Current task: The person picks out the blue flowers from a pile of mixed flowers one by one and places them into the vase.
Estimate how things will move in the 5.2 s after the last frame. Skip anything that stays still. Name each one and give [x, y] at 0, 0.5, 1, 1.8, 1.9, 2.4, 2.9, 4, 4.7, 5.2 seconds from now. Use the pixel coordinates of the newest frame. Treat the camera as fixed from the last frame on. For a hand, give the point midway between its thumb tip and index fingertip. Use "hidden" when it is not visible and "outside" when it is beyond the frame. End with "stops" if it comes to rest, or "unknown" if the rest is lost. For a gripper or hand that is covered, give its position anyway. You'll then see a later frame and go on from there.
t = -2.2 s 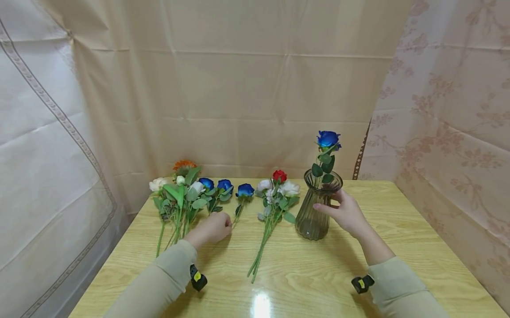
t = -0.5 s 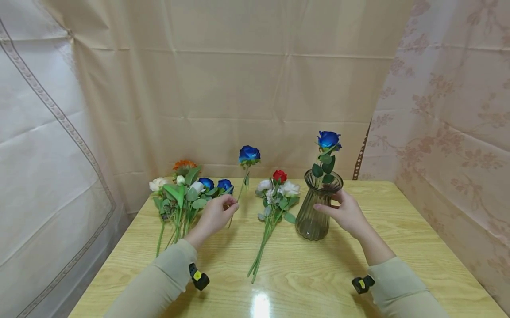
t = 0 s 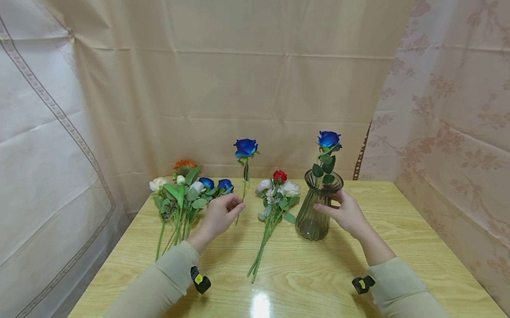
blue rose: [246, 157] [252, 162] [259, 165] [271, 166] [271, 166] [270, 166] [269, 166] [263, 167] [267, 169] [271, 171]
left hand: [244, 204] [248, 210] [256, 214] [268, 215] [267, 215] [266, 215] [265, 214] [261, 215] [263, 219] [265, 220]

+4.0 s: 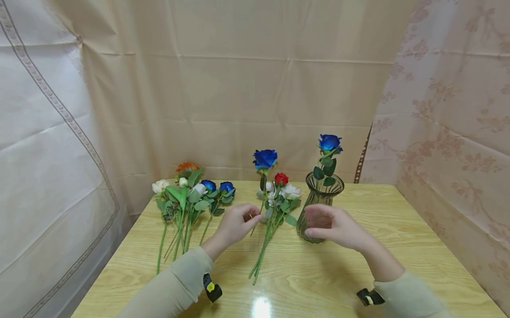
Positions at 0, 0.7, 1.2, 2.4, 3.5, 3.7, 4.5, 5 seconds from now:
blue rose: [265, 169] [268, 171] [273, 173] [282, 182] [288, 177] [292, 175] [330, 152] [355, 135]
left hand: [263, 217] [265, 220] [266, 222] [273, 230] [269, 221] [267, 213] [270, 201] [275, 196]
right hand: [306, 221] [288, 206] [281, 202] [280, 201] [283, 196] [286, 194] [317, 172] [337, 157]

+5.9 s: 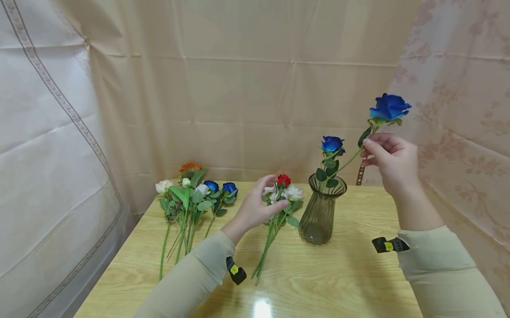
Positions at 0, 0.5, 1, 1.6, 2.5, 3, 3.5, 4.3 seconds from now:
blue rose: [383, 118] [389, 116] [380, 127] [365, 141] [354, 156] [348, 164] stops
left hand: [284, 188] [289, 185] [293, 188] [295, 194] [294, 199] [292, 203] [292, 206] [289, 206]
right hand: [365, 141] [370, 139] [364, 147] [353, 159] [340, 170] [337, 178] [335, 180] [350, 179]

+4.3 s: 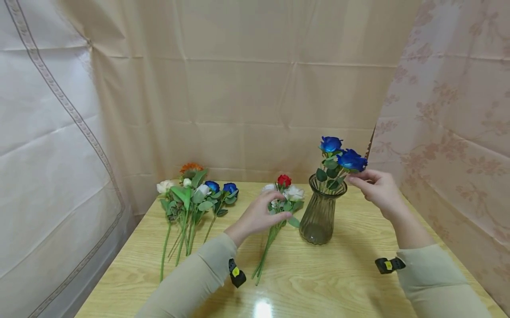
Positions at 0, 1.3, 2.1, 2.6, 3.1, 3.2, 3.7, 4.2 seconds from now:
blue rose: [349, 167] [337, 183] stops
left hand: [290, 206] [285, 203] [280, 206] [278, 209] [272, 211] [272, 212] [268, 212] [262, 208]
right hand: [350, 179] [367, 177] [349, 189] [340, 195] [329, 195] [329, 196] [324, 201] [322, 202]

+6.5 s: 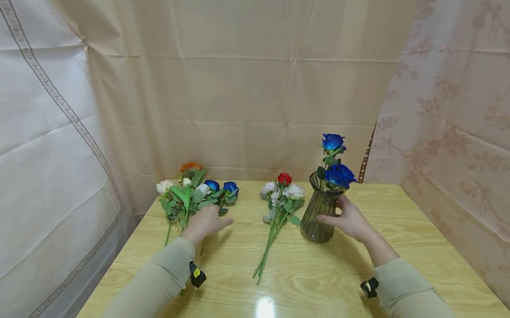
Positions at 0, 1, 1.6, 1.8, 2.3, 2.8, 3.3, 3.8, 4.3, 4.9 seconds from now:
blue rose: [229, 194] [230, 194] [230, 195] [233, 196] [238, 196] [238, 189] [235, 171] [238, 156] [232, 149] [238, 156]
left hand: [226, 215] [223, 227] [222, 226] [223, 226] [229, 228] [232, 223] [233, 211] [239, 200] [239, 193] [242, 201]

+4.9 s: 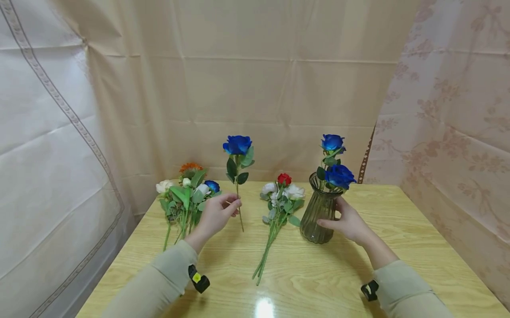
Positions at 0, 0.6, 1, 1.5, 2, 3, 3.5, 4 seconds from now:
blue rose: [237, 156] [251, 163] [254, 163] [253, 163] [253, 163] [254, 164] [259, 166] [266, 167]
left hand: [242, 201] [253, 207] [255, 207] [254, 207] [254, 207] [254, 210] [259, 212] [264, 215]
right hand: [323, 205] [323, 205] [323, 206] [332, 196] [336, 204] [308, 219] [296, 206] [288, 196]

